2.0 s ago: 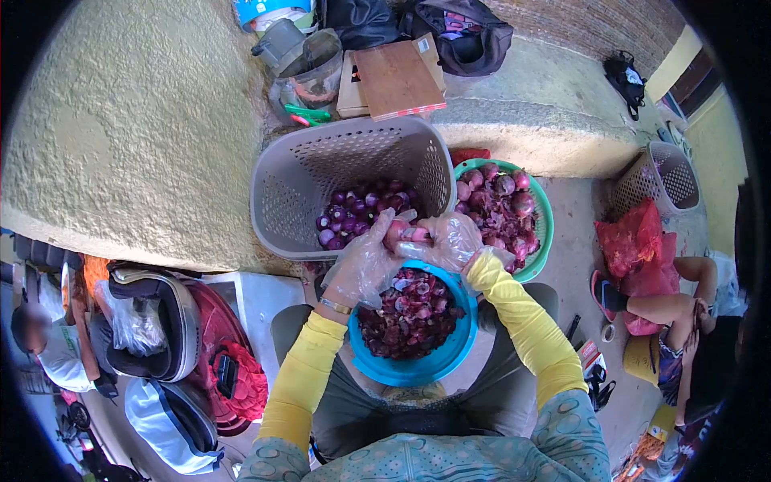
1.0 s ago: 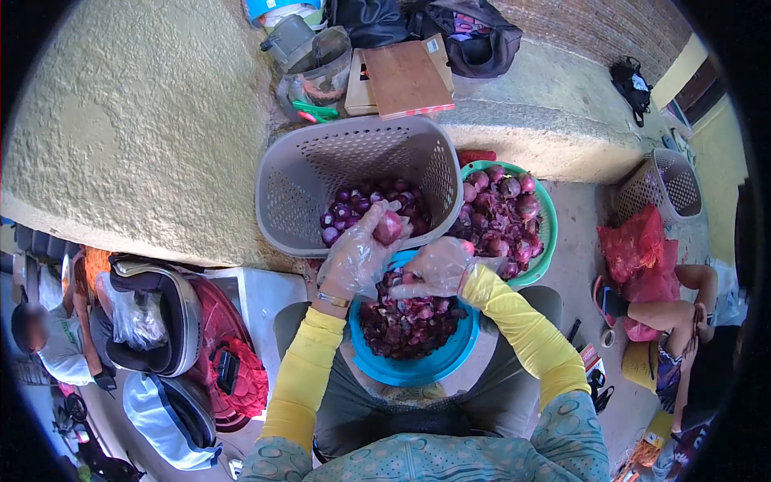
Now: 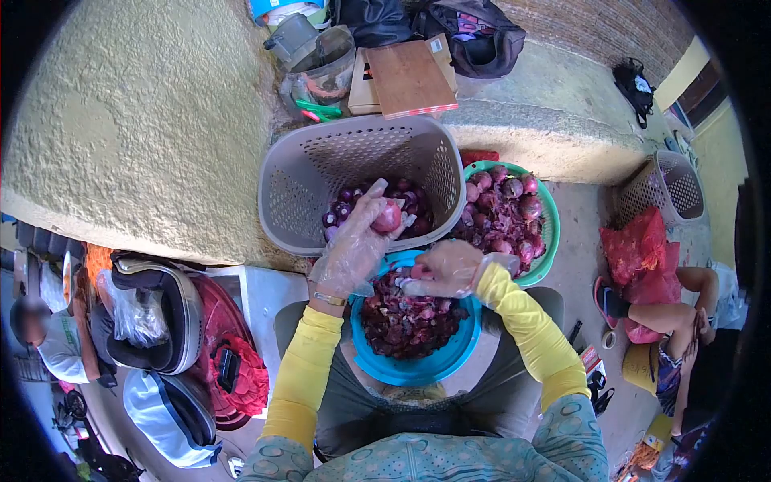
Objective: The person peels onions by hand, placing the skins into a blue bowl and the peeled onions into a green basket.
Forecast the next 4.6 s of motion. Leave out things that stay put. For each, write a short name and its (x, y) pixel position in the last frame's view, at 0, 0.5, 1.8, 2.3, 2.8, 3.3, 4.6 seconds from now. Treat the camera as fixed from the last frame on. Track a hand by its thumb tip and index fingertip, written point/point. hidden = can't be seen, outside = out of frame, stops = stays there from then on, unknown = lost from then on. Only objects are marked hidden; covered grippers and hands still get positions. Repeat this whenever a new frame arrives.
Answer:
red onion: (385, 217) (407, 233) (406, 235) stops
small knife with pink handle: (419, 272) (431, 224) (429, 230) (425, 234) (427, 236) (423, 233) (426, 228)
left hand: (369, 197)/(387, 189) (394, 205)/(421, 210) (421, 247)/(411, 206) (402, 224)/(411, 214) (414, 233)/(400, 219) (392, 215)/(411, 214) (396, 226)/(404, 214)
right hand: (412, 295)/(421, 273) (405, 257)/(430, 226) (406, 261)/(420, 229) (401, 256)/(428, 244) (403, 257)/(424, 238) (402, 259)/(430, 239) (406, 260)/(435, 228)

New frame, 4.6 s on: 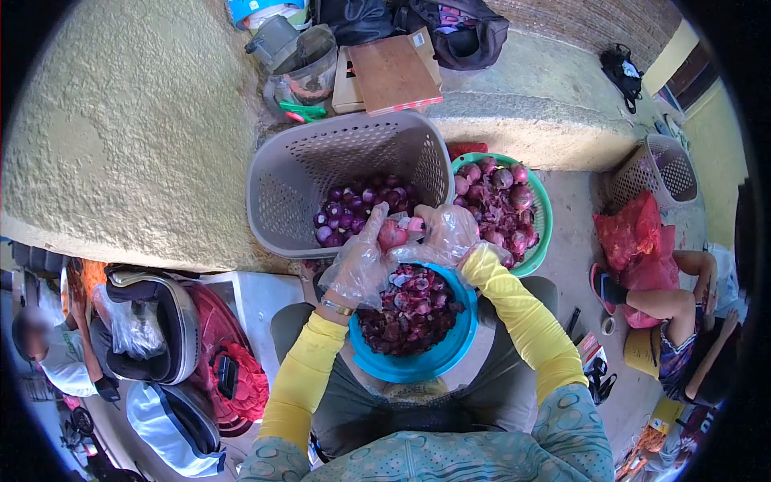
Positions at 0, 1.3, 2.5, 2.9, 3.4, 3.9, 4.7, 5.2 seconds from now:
red onion: (392, 235) (376, 231) (389, 239) (382, 231) (376, 226) (386, 238) stops
small knife with pink handle: (414, 224) (403, 257) (415, 226) (402, 260) (404, 273) (417, 225) (413, 225) (411, 230)
left hand: (384, 223)/(393, 211) (386, 225)/(374, 197) (389, 220)/(403, 211) (374, 209)/(388, 204) (367, 204)/(378, 198) (379, 210)/(390, 209) (396, 234)/(386, 196) (386, 215)/(398, 205)
right hand: (396, 258)/(424, 223) (387, 276)/(406, 264) (400, 239)/(416, 234) (389, 274)/(405, 263) (398, 302)/(412, 271) (396, 256)/(417, 231) (391, 252)/(417, 232) (388, 253)/(406, 229)

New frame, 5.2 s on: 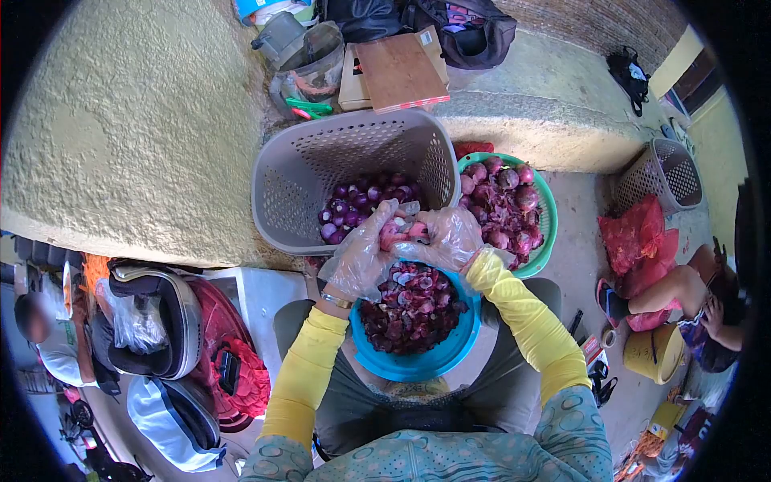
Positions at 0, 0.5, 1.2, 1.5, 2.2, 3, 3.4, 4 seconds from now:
left hand: (392, 213)/(404, 203) (381, 202)/(404, 207) (369, 197)/(390, 195) (385, 204)/(409, 209) (385, 209)/(401, 212) (395, 219)/(402, 207) (384, 208)/(402, 195) (387, 207)/(403, 197)
right hand: (394, 251)/(411, 228) (394, 246)/(411, 230) (395, 280)/(415, 253) (403, 252)/(426, 228) (396, 250)/(407, 223) (405, 231)/(423, 225) (407, 229)/(418, 230) (406, 238)/(427, 221)

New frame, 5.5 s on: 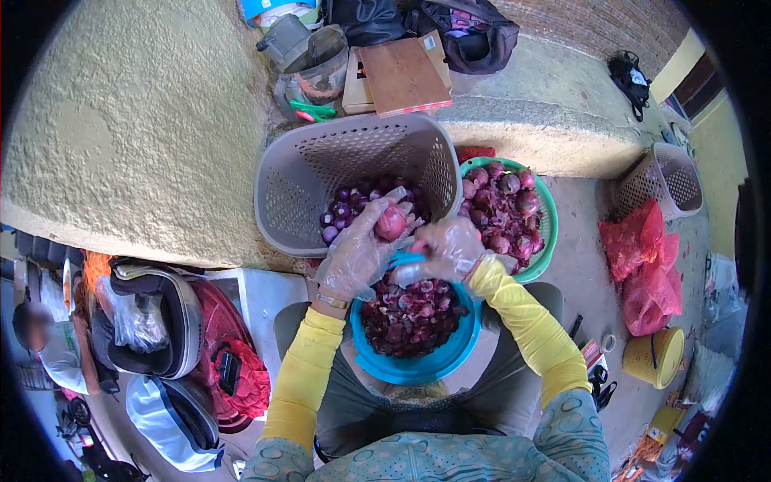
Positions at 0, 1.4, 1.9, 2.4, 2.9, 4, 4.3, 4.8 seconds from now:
red onion: (390, 222) (399, 235) (387, 228) (393, 233) (394, 235) (389, 231) (393, 234) (394, 235)
small knife with pink handle: (417, 246) (422, 240) (410, 264) (421, 228) (417, 241) stops
left hand: (390, 213)/(398, 199) (404, 232)/(408, 208) (380, 207)/(395, 203) (381, 208)/(400, 211) (389, 216)/(403, 209) (379, 204)/(398, 205) (384, 207)/(405, 210) (384, 210)/(404, 214)
right hand: (403, 283)/(423, 254) (405, 253)/(422, 244) (396, 290)/(418, 266) (403, 247)/(425, 231) (401, 254)/(415, 241) (396, 273)/(418, 245) (398, 262)/(426, 235) (397, 260)/(416, 235)

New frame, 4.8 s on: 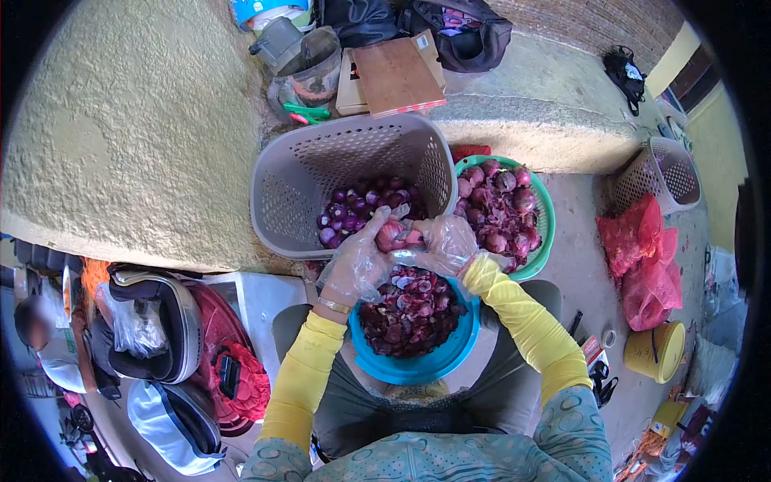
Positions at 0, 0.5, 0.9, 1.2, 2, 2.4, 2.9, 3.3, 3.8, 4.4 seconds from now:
red onion: (389, 236) (388, 238) (385, 234) (386, 234) (370, 226) (372, 227) (387, 235) stops
small knife with pink handle: (413, 236) (409, 243) (414, 229) (411, 232) (407, 264) (405, 273) (410, 231) (407, 237) (415, 231) hidden
left hand: (379, 211)/(399, 214) (379, 214)/(395, 217) (378, 213)/(392, 206) (378, 212)/(393, 205) (360, 203)/(373, 200) (360, 204)/(373, 199) (376, 203)/(392, 205) (375, 206)/(393, 208) (400, 236)/(396, 208) (372, 207)/(385, 202)
right hand: (393, 261)/(412, 236) (391, 261)/(410, 242) (394, 252)/(420, 235) (394, 248)/(417, 237) (396, 281)/(412, 265) (397, 304)/(416, 276) (390, 259)/(409, 230) (388, 255)/(393, 228) (398, 238)/(419, 237) (407, 250)/(422, 253)

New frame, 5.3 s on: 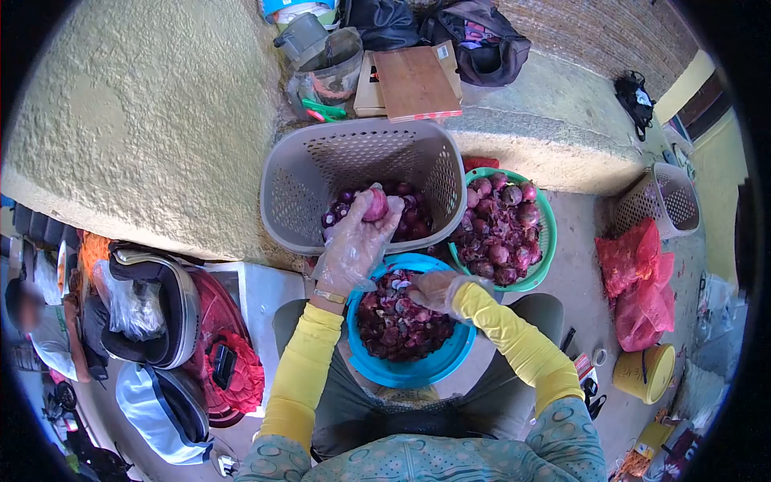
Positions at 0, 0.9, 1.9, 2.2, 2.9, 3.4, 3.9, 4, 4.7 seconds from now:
red onion: (373, 205) (402, 226) stops
left hand: (357, 192)/(381, 189) (398, 209)/(412, 205) (414, 224)/(404, 200) (404, 214)/(403, 196) (383, 203)/(405, 204) (377, 198)/(404, 199) stops
right hand: (410, 295)/(418, 290) (408, 238)/(438, 227) (406, 235)/(434, 226) (407, 234)/(433, 227) (403, 233)/(414, 237) (402, 231)/(425, 227) (403, 231)/(424, 226) (403, 230)/(424, 226) (406, 223)/(411, 228)

